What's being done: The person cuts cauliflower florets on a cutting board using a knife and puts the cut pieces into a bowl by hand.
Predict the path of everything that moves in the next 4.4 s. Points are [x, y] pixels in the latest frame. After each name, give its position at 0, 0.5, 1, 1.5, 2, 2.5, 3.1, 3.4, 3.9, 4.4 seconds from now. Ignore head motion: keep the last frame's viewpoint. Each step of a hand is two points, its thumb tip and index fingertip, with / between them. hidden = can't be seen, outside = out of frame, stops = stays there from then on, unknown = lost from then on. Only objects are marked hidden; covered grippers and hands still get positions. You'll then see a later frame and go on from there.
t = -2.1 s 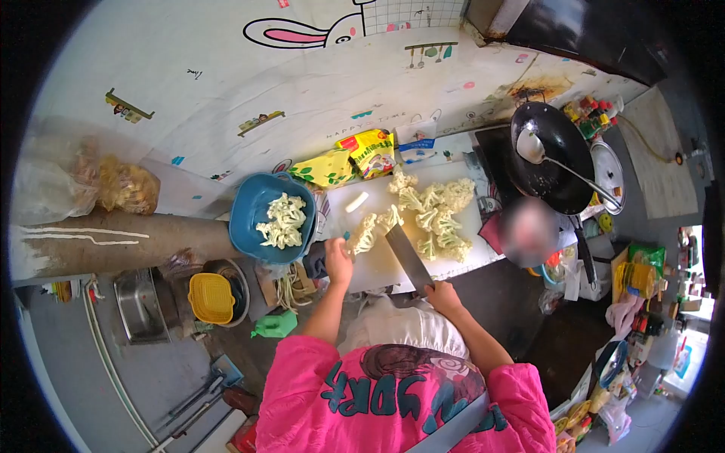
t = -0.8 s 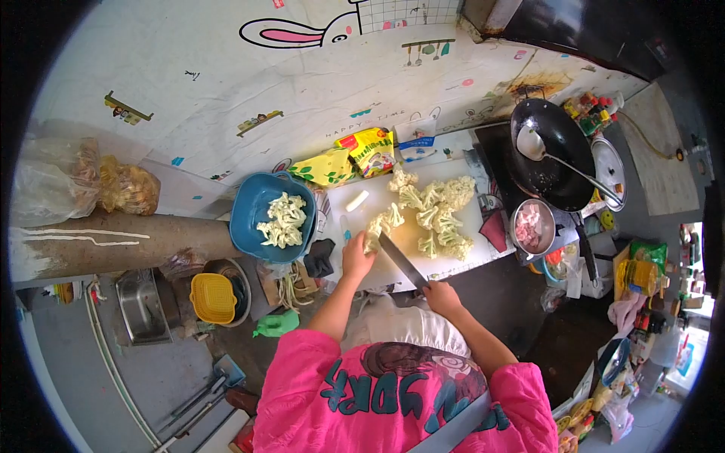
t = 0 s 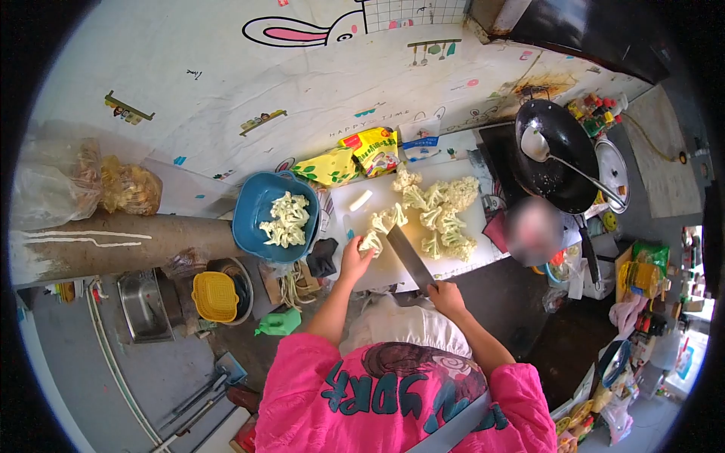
left hand: [374, 249]/[364, 239] [384, 251]/[371, 240] [393, 245]/[378, 239] [394, 249]/[380, 237] [378, 259]/[368, 246] stops

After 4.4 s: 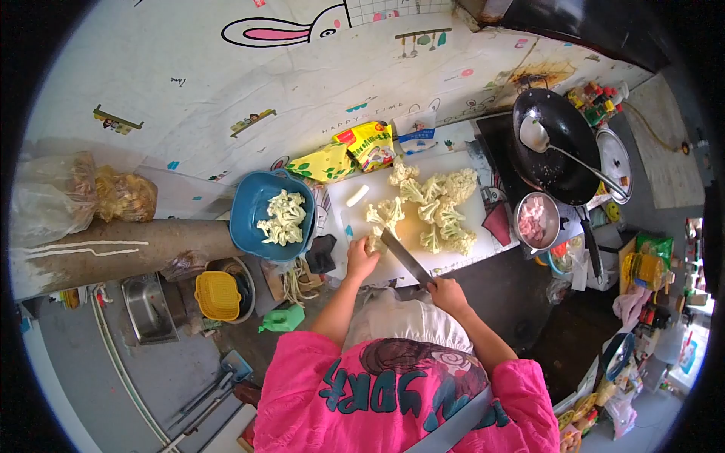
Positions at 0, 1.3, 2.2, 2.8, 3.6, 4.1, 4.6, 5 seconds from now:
large cauliflower floret: [374, 243] [371, 250] [365, 256] [365, 254] [366, 245] [372, 247] stops
left hand: [376, 252]/[368, 237] [374, 260]/[367, 241] [367, 263]/[361, 253] [364, 263]/[361, 257] [368, 254]/[360, 249] [370, 257]/[365, 250] [370, 256]/[365, 249] [370, 256]/[365, 242]

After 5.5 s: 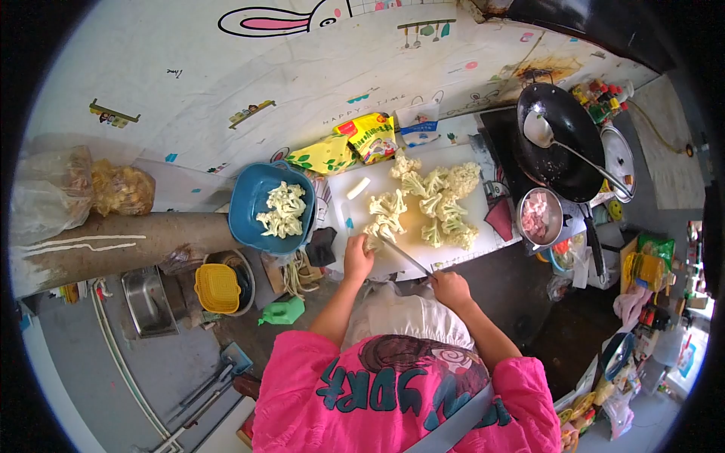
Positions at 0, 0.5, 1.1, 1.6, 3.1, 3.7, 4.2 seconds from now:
large cauliflower floret: [373, 242] [364, 254] hidden hidden hidden [365, 261] [365, 261]
left hand: [370, 250]/[366, 236] [360, 262]/[357, 251] [377, 243]/[379, 236] [374, 245]/[379, 232] [370, 235]/[368, 233] [370, 238]/[367, 229] [370, 230]/[368, 225]

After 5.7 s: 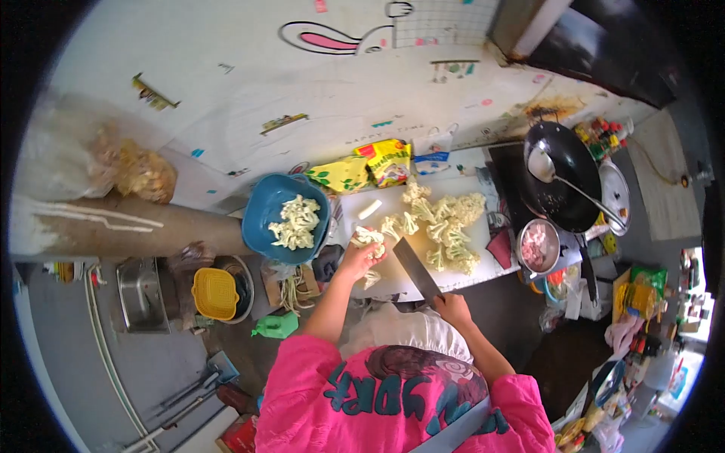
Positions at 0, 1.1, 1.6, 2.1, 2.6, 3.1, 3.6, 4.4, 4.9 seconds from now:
large cauliflower floret: [372, 277] [368, 277] [385, 262] [381, 268] [381, 261] [379, 260] [378, 259] [373, 268] [373, 264]
handful of cut cauliflower pieces: [369, 239] [284, 220] stops
left hand: [377, 245]/[371, 231] [371, 284]/[357, 265] [385, 266]/[378, 254] [379, 274]/[375, 263] [384, 268]/[377, 260] [381, 265]/[371, 259] [383, 265]/[373, 258] [375, 274]/[369, 261] [377, 266]/[369, 261]

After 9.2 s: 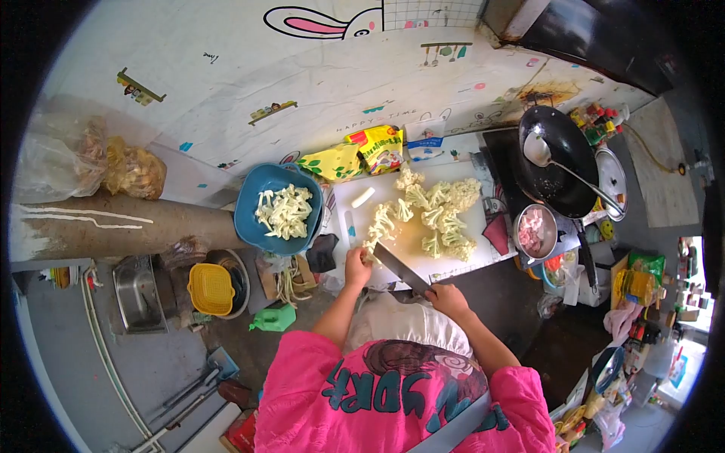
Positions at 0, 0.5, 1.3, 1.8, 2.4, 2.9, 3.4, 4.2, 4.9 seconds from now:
steel cleaver knife: [402, 270] [400, 269] [402, 268] [401, 270] [400, 268] [403, 269] [400, 272] [397, 272] [417, 259]

